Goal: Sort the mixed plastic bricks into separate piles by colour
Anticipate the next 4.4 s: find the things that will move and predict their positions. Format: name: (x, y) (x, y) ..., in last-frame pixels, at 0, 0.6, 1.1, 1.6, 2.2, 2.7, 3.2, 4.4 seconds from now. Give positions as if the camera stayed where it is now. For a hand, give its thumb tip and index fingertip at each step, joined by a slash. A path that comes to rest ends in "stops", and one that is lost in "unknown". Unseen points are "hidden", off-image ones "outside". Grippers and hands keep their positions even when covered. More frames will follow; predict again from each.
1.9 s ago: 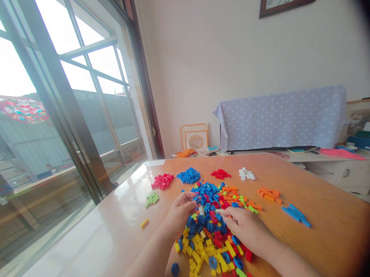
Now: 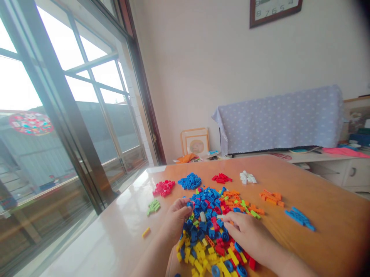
small blue brick: (190, 205) (189, 206) (189, 206) (182, 198) (181, 182) (183, 179) hidden hidden
left hand: (193, 208)/(191, 203) (193, 213)/(193, 202) (193, 209)/(190, 207) (186, 198)/(182, 198) (184, 182)/(181, 182) (183, 175)/(182, 176) (182, 188)/(181, 188) (209, 223)/(212, 220)
right hand: (227, 223)/(223, 225) (227, 224)/(222, 224) (228, 224)/(223, 226) (228, 221)/(225, 225) (230, 213)/(227, 215) (231, 212)/(228, 217) (235, 212)/(231, 218) (231, 219)/(225, 215)

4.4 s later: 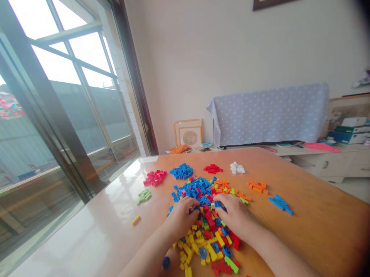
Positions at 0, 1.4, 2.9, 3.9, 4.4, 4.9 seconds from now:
left hand: (198, 211)/(202, 207) (207, 218)/(208, 210) (193, 203)/(195, 201) stops
right hand: (220, 206)/(214, 203) (215, 213)/(209, 208) (243, 196)/(239, 197) (240, 190)/(234, 185) (250, 194)/(245, 189) (247, 201)/(247, 199)

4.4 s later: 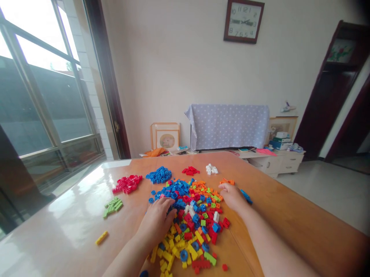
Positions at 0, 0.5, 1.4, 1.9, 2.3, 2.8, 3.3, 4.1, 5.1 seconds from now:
long orange brick: hidden hidden (218, 195) (220, 183) (229, 182) (223, 185) (224, 186) (224, 186) hidden
white brick: hidden hidden hidden hidden hidden hidden (189, 206) (189, 208) (179, 211)
left hand: (175, 209)/(177, 203) (174, 209)/(177, 205) (174, 209)/(177, 204) (179, 213)/(177, 204) (174, 209)/(172, 198) (167, 204)/(169, 198) (170, 208)/(175, 207) (179, 216)/(183, 218) (182, 216)/(187, 201)
right hand: (223, 192)/(219, 188) (221, 199)/(221, 197) (220, 197)/(221, 197) (222, 184)/(222, 184) (230, 180)/(231, 181) (224, 181)/(224, 182) (196, 205)/(195, 207) (195, 209)/(198, 213) (183, 205)/(182, 209)

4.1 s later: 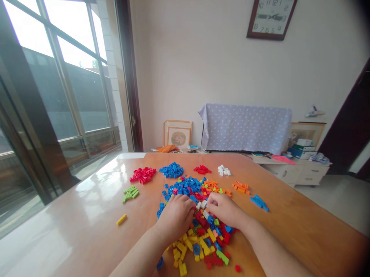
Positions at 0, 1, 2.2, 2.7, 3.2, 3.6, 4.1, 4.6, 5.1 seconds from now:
white brick: (204, 204) (198, 204) (224, 181) (222, 173) (224, 173) (224, 173) hidden hidden hidden
white brick: (206, 214) (206, 214) (206, 214) (206, 214) (206, 214) (206, 214) (203, 203) (204, 199) (203, 199)
left hand: (194, 209)/(198, 212) (197, 210)/(202, 196) (193, 207)/(194, 201) (192, 207)/(193, 201) (195, 213)/(191, 197) (191, 215)/(193, 201) (186, 211)/(193, 206) (189, 212)/(196, 203) (192, 206)/(197, 203)
right hand: (209, 206)/(211, 211) (200, 200)/(198, 204) (228, 177)/(227, 176) (224, 175)/(223, 172) (216, 181)/(213, 176) (206, 206)/(199, 201) (205, 208)/(202, 207) (207, 206)/(203, 203) (201, 204)/(198, 202)

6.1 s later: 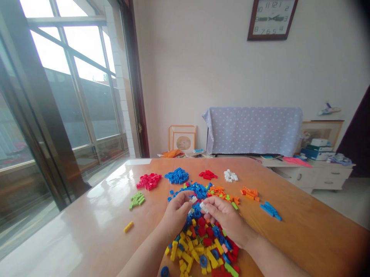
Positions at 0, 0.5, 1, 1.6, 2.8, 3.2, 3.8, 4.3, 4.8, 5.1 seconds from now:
white brick: (204, 207) (208, 205) (206, 202) (225, 188) (226, 177) (227, 177) (227, 177) hidden hidden hidden
white brick: (194, 199) (198, 203) (199, 204) (194, 205) (192, 202) (196, 205) (224, 179) (230, 181) stops
left hand: (195, 201)/(195, 195) (200, 208)/(202, 204) (203, 209)/(205, 207) (193, 207)/(197, 206) (191, 206)/(194, 201) (194, 209)/(197, 198) (191, 208)/(195, 204) (185, 204)/(188, 200) (181, 203)/(179, 196) (187, 209)/(187, 199)
right hand: (207, 205)/(203, 209) (212, 197)/(206, 203) (207, 205)/(204, 204) (224, 188)/(223, 190) (226, 178)/(225, 177) (202, 204)/(199, 202) (223, 181)/(225, 184) (229, 174)/(231, 178) (207, 188)/(204, 187) (193, 203)/(189, 198)

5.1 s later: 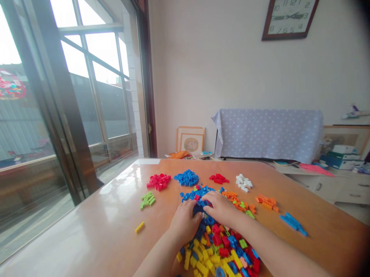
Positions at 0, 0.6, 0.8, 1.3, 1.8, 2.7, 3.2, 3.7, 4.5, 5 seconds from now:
small blue brick: (202, 203) (206, 203) (207, 205) (182, 194) (179, 180) (179, 178) hidden hidden hidden hidden
small blue brick: hidden hidden hidden hidden hidden hidden (184, 196) (185, 197) (179, 198) (181, 186)
left hand: (200, 214)/(199, 203) (208, 210)/(206, 202) (205, 211)/(205, 205) (185, 194)/(182, 195) (181, 182)/(179, 181) (179, 183)/(180, 181) (185, 201)/(186, 194) (183, 201)/(187, 199) (178, 196)/(179, 193) (181, 190)/(183, 188)
right hand: (206, 207)/(201, 201) (209, 203)/(207, 201) (212, 206)/(210, 205) (238, 212)/(233, 210) (241, 210)/(234, 209) (242, 208)/(236, 207) (241, 210)/(235, 210) stops

